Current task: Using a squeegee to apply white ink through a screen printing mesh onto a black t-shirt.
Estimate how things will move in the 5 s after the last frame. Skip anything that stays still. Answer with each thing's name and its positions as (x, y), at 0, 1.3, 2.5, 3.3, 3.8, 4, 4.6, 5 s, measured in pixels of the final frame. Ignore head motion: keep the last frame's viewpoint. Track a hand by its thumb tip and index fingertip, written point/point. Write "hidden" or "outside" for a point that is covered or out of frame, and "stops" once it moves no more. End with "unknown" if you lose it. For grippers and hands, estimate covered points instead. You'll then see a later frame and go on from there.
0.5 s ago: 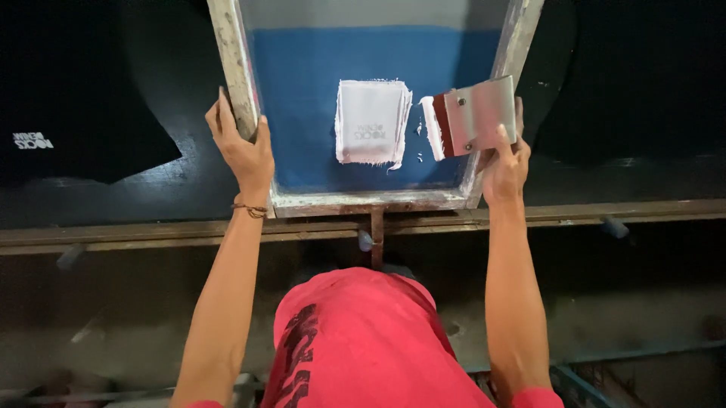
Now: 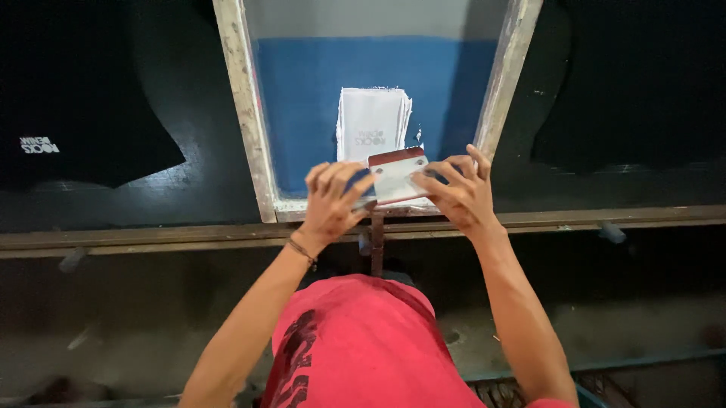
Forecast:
metal squeegee with red blade: (398, 176) (364, 168) (372, 127) (373, 150) (372, 153) (372, 176) (431, 146) (461, 126)
left hand: (381, 200)/(378, 173) (343, 182)/(345, 178) (350, 135)/(351, 133) (344, 161)/(351, 155) (343, 175)/(350, 164) (343, 194)/(353, 182) (295, 146)/(278, 121) (267, 120)/(226, 90)
right hand: (416, 187)/(415, 176) (383, 180)/(385, 173) (391, 136)/(400, 132) (392, 157)/(398, 154) (389, 168)/(393, 161) (389, 192)/(390, 182) (447, 159)/(447, 159) (476, 141)/(476, 131)

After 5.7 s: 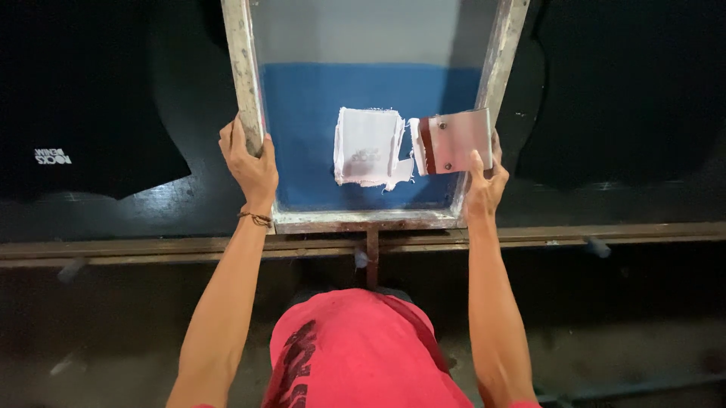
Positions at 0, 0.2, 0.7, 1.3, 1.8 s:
right hand: (469, 152)/(476, 135) (467, 140)/(472, 139) (478, 142)/(476, 149) (476, 143)/(474, 149) (481, 141)/(481, 143)

